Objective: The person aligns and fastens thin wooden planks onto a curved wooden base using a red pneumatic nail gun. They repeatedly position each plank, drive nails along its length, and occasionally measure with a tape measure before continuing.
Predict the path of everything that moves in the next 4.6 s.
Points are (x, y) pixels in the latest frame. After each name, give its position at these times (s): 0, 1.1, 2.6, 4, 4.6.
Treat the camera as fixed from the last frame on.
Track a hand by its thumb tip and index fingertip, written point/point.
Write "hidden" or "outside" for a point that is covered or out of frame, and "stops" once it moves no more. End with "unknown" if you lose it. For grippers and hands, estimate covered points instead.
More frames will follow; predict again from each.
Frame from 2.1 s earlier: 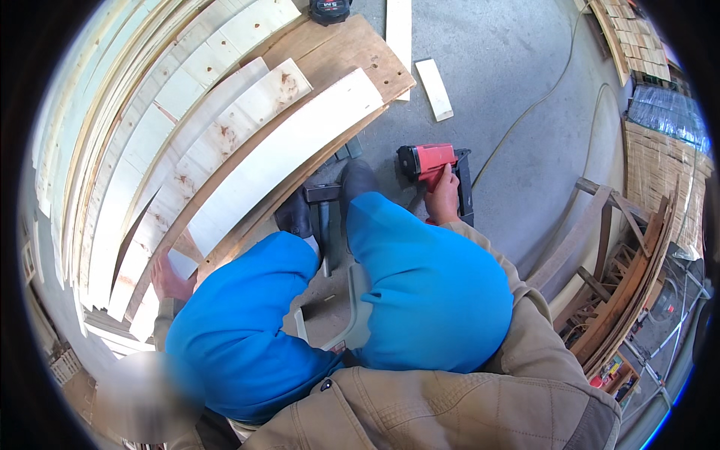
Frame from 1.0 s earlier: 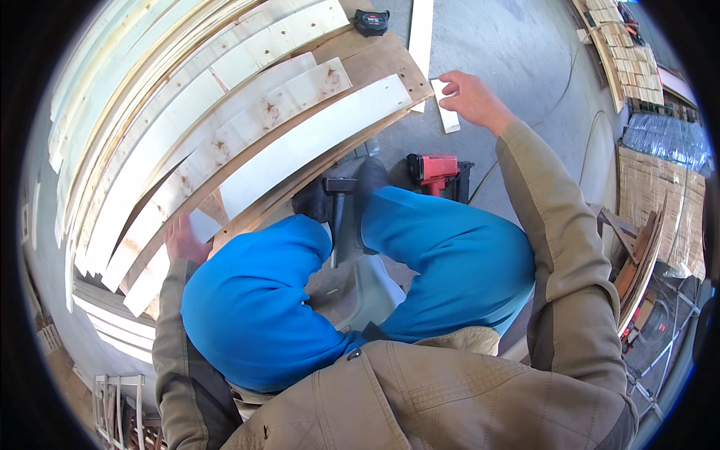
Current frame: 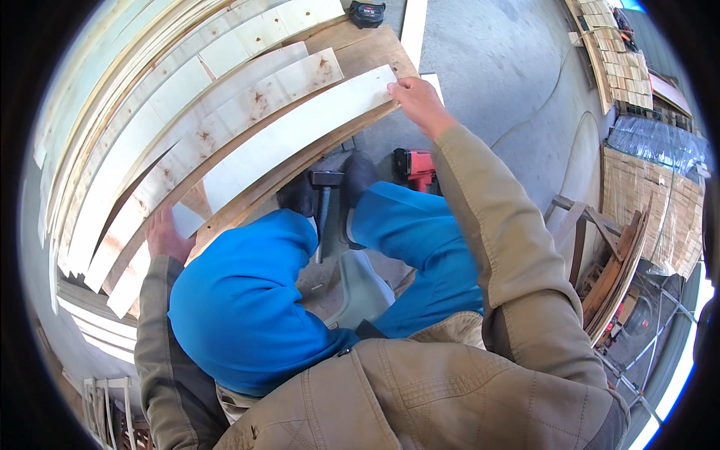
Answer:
stack of thin pale wooden planks: (268, 146) (265, 144) (255, 157) stops
left hand: (192, 230)/(172, 208) (190, 232)/(171, 203) (183, 244)/(173, 206) (187, 231)/(170, 214) (185, 233)/(169, 215)
right hand: (388, 88)/(393, 94) (386, 89)/(395, 84) (383, 82)/(384, 82) (386, 98)/(383, 70) (385, 99)/(383, 70)

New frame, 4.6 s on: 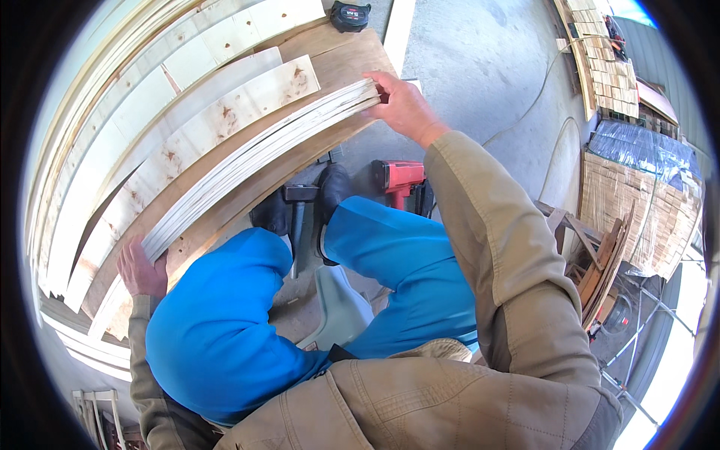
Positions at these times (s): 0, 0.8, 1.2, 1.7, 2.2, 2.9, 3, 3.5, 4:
stack of thin pale wooden planks: (231, 169) (233, 164) (234, 163) (233, 163) (231, 162) (224, 174) (223, 173) (219, 185) (236, 203)
left hand: (158, 253)/(140, 235) (154, 253)/(137, 236) (154, 253)/(136, 237) (153, 254)/(135, 238) (152, 253)/(135, 238) (159, 253)/(139, 240) (160, 251)/(141, 239) (164, 258)/(145, 240) (175, 273)/(160, 251)
right hand: (364, 110)/(363, 78) (359, 110)/(365, 100) (359, 108)/(369, 100) (360, 109)/(369, 102) (357, 114)/(362, 76) (359, 111)/(357, 82) (358, 110)/(357, 82) (370, 117)/(367, 89) (378, 134)/(373, 113)

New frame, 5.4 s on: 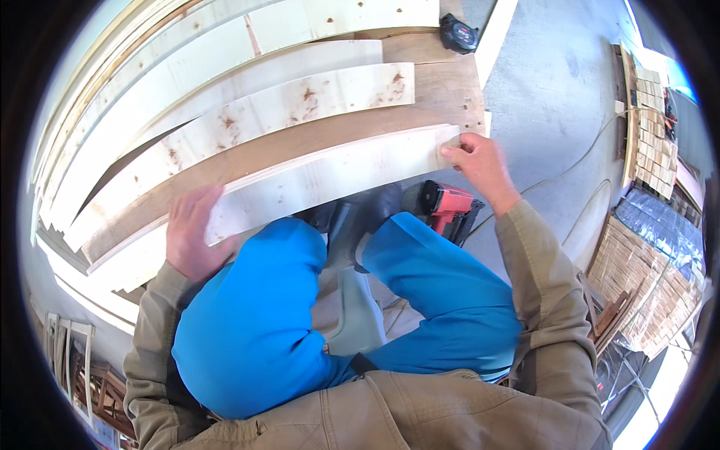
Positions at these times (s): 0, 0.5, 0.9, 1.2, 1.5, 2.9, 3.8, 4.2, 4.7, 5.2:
stack of thin pale wooden planks: (295, 188) (322, 175) (324, 176) (320, 173) (302, 174) (343, 163) (338, 167) (339, 167) (340, 167) (334, 166)
left hand: (226, 237)/(218, 189) (262, 210)/(263, 169) (262, 211)/(261, 167) (260, 217)/(257, 162) (249, 200)/(256, 137) (399, 173)/(413, 128) (403, 174)/(414, 128) (405, 172)/(414, 128) (409, 170)/(416, 128) (410, 170)/(418, 129)
right hand: (445, 150)/(452, 153) (441, 152)/(449, 156) (438, 153)/(449, 156) (436, 153)/(446, 155) (431, 151)/(443, 152) (433, 157)/(445, 148) stops

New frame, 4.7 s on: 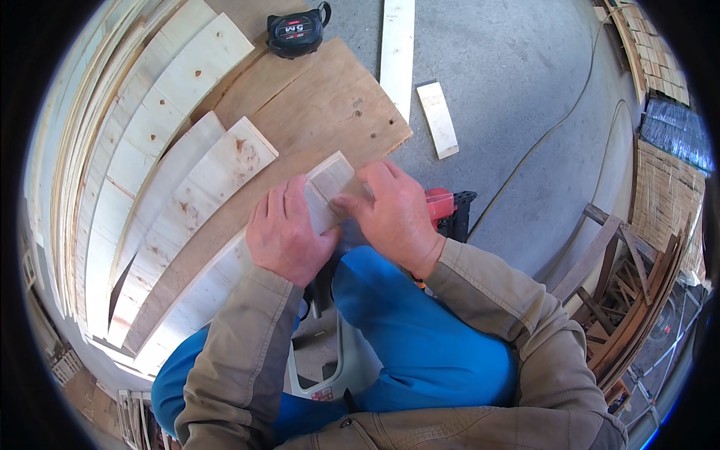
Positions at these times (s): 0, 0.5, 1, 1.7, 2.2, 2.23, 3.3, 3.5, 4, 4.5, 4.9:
red pneumatic nail gun: (443, 206) (443, 206) (443, 206) (443, 206) (443, 206) (443, 206) (430, 207) (430, 206) (441, 208) (497, 197) (499, 206)
stack of thin pale wooden planks: (233, 265) (230, 264) (223, 272) stops
left hand: (328, 219)/(304, 176) (329, 219)/(306, 176) (319, 228)/(296, 177) (310, 237)/(314, 193) (308, 233)/(314, 190) (309, 232)/(314, 189) (313, 227)/(313, 187) (315, 229)/(313, 188) (320, 234)/(319, 191) stops
right hand: (340, 200)/(363, 184) (344, 200)/(355, 169) (348, 193)/(355, 168) (351, 194)/(360, 169) (349, 191)/(360, 168) (348, 190)/(360, 167) (415, 231)/(441, 222) (414, 233)/(443, 221) (426, 236)/(447, 221) (484, 237)/(488, 228) (484, 284)/(479, 240)

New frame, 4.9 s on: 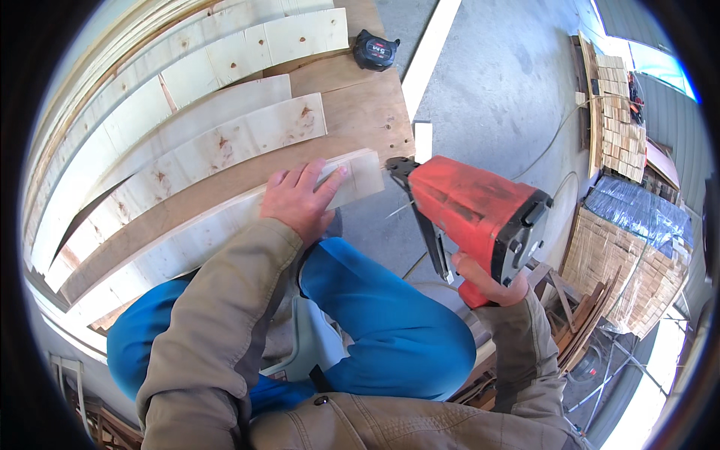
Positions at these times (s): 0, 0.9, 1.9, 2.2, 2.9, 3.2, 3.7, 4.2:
red pneumatic nail gun: (472, 214) (446, 213) (450, 208) (448, 222) (446, 233) (448, 233) (463, 243) (496, 300)
stack of thin pale wooden planks: (223, 225) (225, 224) (221, 226) (223, 223) (222, 224) (220, 224) (209, 227) (222, 240)
left hand: (325, 212)/(344, 172) (325, 213)/(346, 171) (326, 210)/(347, 170) (326, 206)/(345, 170) (326, 205)/(345, 170) (327, 206)/(345, 171) (329, 205)/(344, 164) (240, 193)/(222, 137)
right hand: (457, 265)/(460, 231) (433, 259)/(427, 235) (435, 262)/(430, 242) (437, 270)/(431, 243) (438, 282)/(432, 254) (439, 282)/(437, 253) (450, 286)/(456, 259) (476, 312)/(482, 295)

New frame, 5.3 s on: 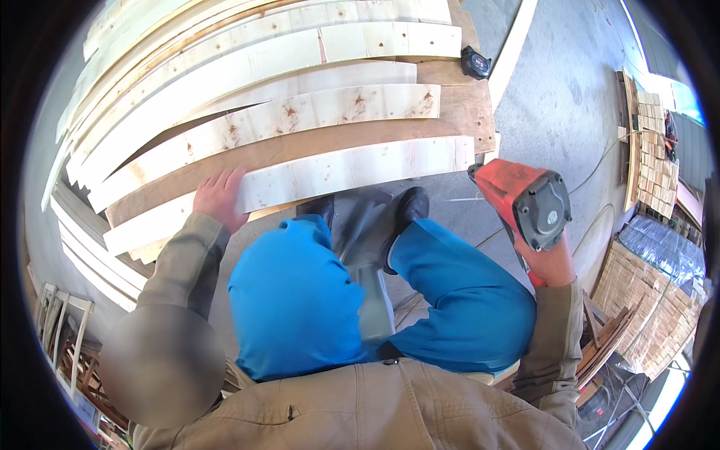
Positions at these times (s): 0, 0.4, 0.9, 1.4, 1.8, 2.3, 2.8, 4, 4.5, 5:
red pneumatic nail gun: (520, 200) (527, 211) (519, 210) (519, 206) (519, 207) (518, 208) (518, 208) (473, 175) (411, 181) (432, 171)
stack of thin pale wooden planks: (292, 181) (333, 165) (348, 163) (345, 164) (348, 165) (356, 162) (357, 160) (345, 162) (340, 160) (308, 166)
left hand: (243, 208)/(242, 167) (304, 189)/(308, 148) (322, 186)/(336, 142) (320, 186)/(335, 144) (322, 188)/(341, 149) (322, 189)/(343, 154) (321, 187)/(342, 153) (328, 182)/(347, 151) (332, 181)/(342, 149) (335, 180)/(345, 150)
right hand: (514, 242)/(529, 210) (523, 246)/(527, 227) (516, 246)/(522, 222) (517, 239)/(517, 221) (517, 239)/(517, 222) (516, 240)/(518, 219) (517, 240)/(519, 220) (470, 230)/(473, 196) (425, 223)/(423, 188) (439, 222)/(447, 185)

